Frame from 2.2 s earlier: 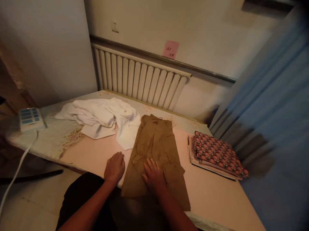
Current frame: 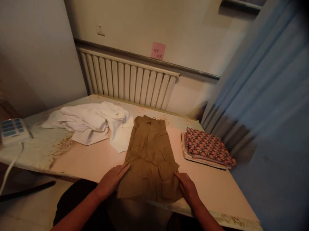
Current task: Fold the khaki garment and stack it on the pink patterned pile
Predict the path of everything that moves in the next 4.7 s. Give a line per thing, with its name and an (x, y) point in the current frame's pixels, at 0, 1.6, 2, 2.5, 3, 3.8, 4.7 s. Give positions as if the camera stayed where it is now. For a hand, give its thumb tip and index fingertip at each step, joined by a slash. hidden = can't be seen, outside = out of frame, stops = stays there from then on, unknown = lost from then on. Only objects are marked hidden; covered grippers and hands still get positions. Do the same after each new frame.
khaki garment: (150, 158) (151, 151) (151, 152) (151, 158) stops
left hand: (121, 175)/(130, 165) (133, 154)/(134, 157) (130, 165)/(129, 165) (124, 172)/(125, 168) (149, 168)/(151, 160) (143, 162)/(141, 153) (143, 162)/(141, 153)

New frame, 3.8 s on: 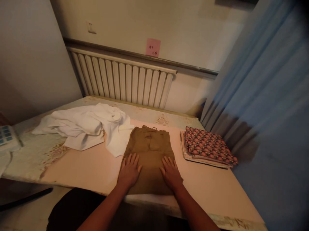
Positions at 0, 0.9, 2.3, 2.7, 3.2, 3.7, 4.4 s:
left hand: (140, 165)/(139, 156) (141, 165)/(139, 156) (153, 173)/(155, 163) (153, 173)/(155, 162) (150, 174)/(150, 164) (139, 172)/(139, 162) (138, 172)/(139, 163)
right hand: (161, 168)/(162, 159) (165, 168)/(165, 160) (154, 172)/(152, 163) (157, 173)/(155, 164) (159, 174)/(157, 166) (152, 176)/(151, 167) (148, 196)/(148, 180)

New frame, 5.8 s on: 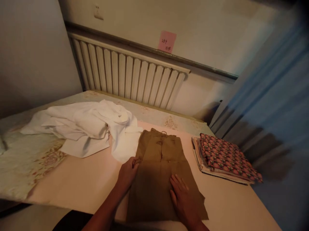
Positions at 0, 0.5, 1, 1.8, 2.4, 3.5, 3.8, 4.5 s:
left hand: (137, 163)/(139, 160) (139, 165)/(140, 162) (139, 166)/(142, 161) (141, 164)/(143, 160) (141, 164)/(143, 160) (152, 175)/(155, 169) (162, 200)/(163, 200) outside
right hand: (172, 190)/(169, 179) (171, 198)/(171, 183) (172, 197)/(171, 184) (174, 191)/(172, 181) stops

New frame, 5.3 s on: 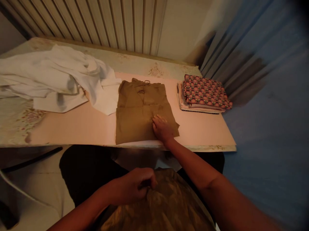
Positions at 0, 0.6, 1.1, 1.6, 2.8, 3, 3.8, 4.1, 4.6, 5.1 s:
left hand: (141, 189)/(153, 189) (146, 194)/(149, 188) (144, 189)/(149, 186) (146, 185)/(152, 184) (142, 131)/(145, 124) (144, 125)/(144, 117) (134, 135)/(135, 123) (128, 143)/(131, 131) (114, 138)/(121, 127) (119, 127)/(124, 118)
right hand: (154, 124)/(151, 120) (154, 124)/(152, 119) (154, 124)/(152, 120) (154, 124)/(151, 120) (153, 124)/(151, 119) (153, 124)/(150, 118) (159, 138)/(157, 126) (166, 137)/(159, 129) (176, 132)/(168, 125) (173, 126)/(168, 120)

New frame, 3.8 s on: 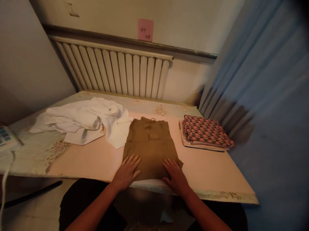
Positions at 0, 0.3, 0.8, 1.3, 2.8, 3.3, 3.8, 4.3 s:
khaki garment: (150, 148) (150, 148) (150, 149) (150, 149) (154, 145) (154, 155) stops
left hand: (139, 170)/(141, 158) (133, 180)/(137, 167) (121, 173)/(129, 161) (127, 161)/(133, 152) (133, 145)/(133, 146) (130, 156)/(130, 156) (149, 150)/(152, 142) (150, 149)/(149, 141)
right hand: (165, 177)/(162, 163) (171, 176)/(165, 166) (182, 171)/(173, 162) (178, 163)/(173, 156) (176, 149)/(175, 153) (179, 159)/(179, 162) (162, 153)/(160, 145) (160, 151)/(161, 143)

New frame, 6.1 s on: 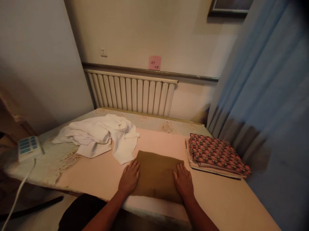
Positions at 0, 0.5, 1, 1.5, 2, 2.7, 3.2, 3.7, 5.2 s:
khaki garment: (157, 176) (157, 176) (157, 176) (157, 176) (157, 176) (157, 176) (158, 176) (158, 175) (215, 149)
left hand: (138, 171)/(140, 163) (138, 171)/(140, 163) (139, 171)/(140, 163) (138, 171)/(140, 163) (138, 171)/(140, 163) (138, 170)/(140, 163) (137, 170)/(137, 161) (138, 164)/(135, 165) (199, 142)/(198, 140)
right hand: (175, 173)/(178, 165) (175, 173)/(178, 166) (176, 173)/(177, 166) (176, 173)/(178, 166) (176, 173)/(178, 166) (176, 172)/(178, 166) (180, 174)/(181, 168) (182, 177)/(183, 184) (240, 152)/(240, 155)

